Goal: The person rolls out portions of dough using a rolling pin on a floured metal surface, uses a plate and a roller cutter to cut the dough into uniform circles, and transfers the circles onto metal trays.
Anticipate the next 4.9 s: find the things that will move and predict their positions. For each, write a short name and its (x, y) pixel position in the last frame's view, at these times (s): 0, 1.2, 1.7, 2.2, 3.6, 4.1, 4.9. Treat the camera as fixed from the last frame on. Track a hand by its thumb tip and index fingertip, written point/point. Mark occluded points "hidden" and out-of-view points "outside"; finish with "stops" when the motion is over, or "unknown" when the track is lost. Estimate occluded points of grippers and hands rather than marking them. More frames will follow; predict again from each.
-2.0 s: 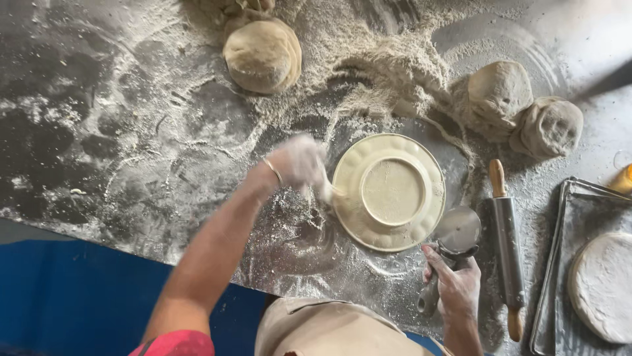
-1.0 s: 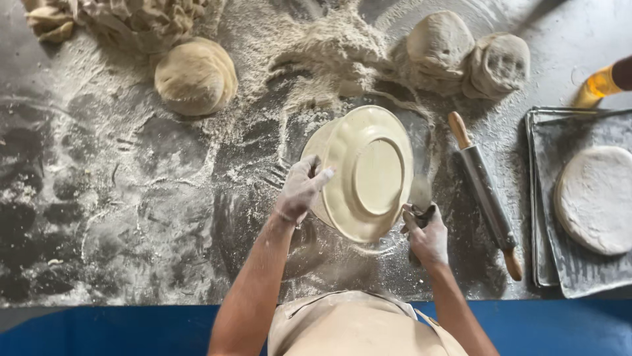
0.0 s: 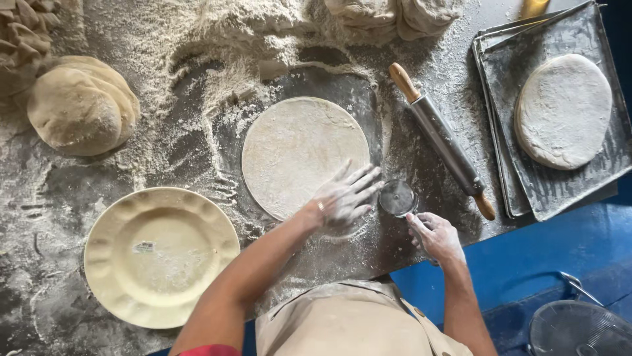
roller cutter: (411, 218) hidden (380, 164) (380, 164) (394, 159) (435, 139) (461, 125)
flat cut dough circle: (305, 158) (371, 170) (539, 119) stops
soft dough portion: (79, 107) hidden hidden hidden (34, 109) (181, 79) (259, 93)
left hand: (369, 206)/(379, 178) (382, 182)/(374, 166) (476, 112)/(462, 114) (461, 112)/(456, 111) (15, 122)/(23, 125) (188, 70)/(136, 47) (255, 79)/(225, 61)
right hand: (408, 215)/(409, 220) (431, 178)/(407, 164) (548, 162)/(552, 151) (527, 162)/(544, 158) (392, 172)/(409, 151) (431, 156)/(447, 137) (447, 167)/(465, 160)

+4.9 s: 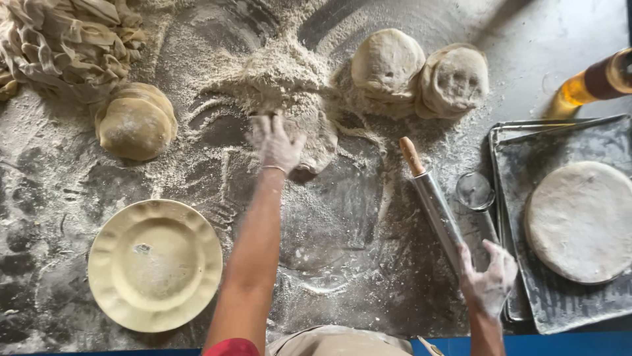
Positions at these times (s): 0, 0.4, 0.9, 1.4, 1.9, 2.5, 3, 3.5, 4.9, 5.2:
metal rolling pin with wooden handles: (440, 223) (445, 222) (410, 235) (344, 251) (334, 156) (334, 170) (331, 197) (329, 243) (474, 244) (474, 244)
soft dough portion: (304, 141) (331, 156) (337, 235) (326, 190) stops
left hand: (302, 131)/(281, 113) (323, 175)/(336, 159) (335, 266)/(335, 252) (260, 202)/(245, 186) (270, 145)/(263, 147) (266, 145)/(264, 150) (261, 177)/(258, 179) (255, 219)/(253, 226) (233, 236)/(220, 216) (274, 321)/(240, 301)
right hand: (466, 248)/(487, 245) (453, 277)/(474, 279) (421, 281)/(439, 291) (380, 288)/(399, 290) (417, 158)/(418, 167) (411, 159)/(409, 172) (408, 185)/(407, 194) (397, 228)/(397, 236) (344, 294)/(362, 245) (230, 261)/(245, 215)

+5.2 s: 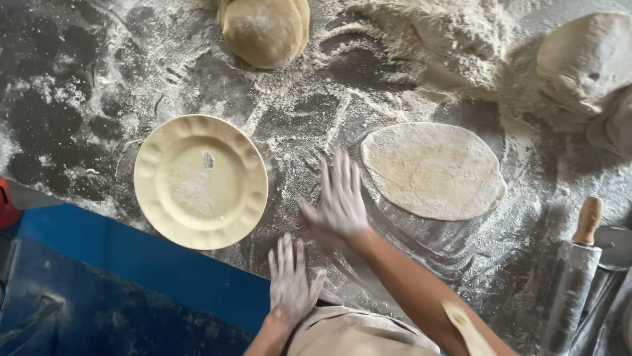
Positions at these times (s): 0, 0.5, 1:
left hand: (323, 274)/(298, 241) (392, 116)/(400, 107) (450, 146)/(440, 107)
right hand: (302, 200)/(332, 159) (510, 125)/(533, 106) (593, 241)/(580, 228)

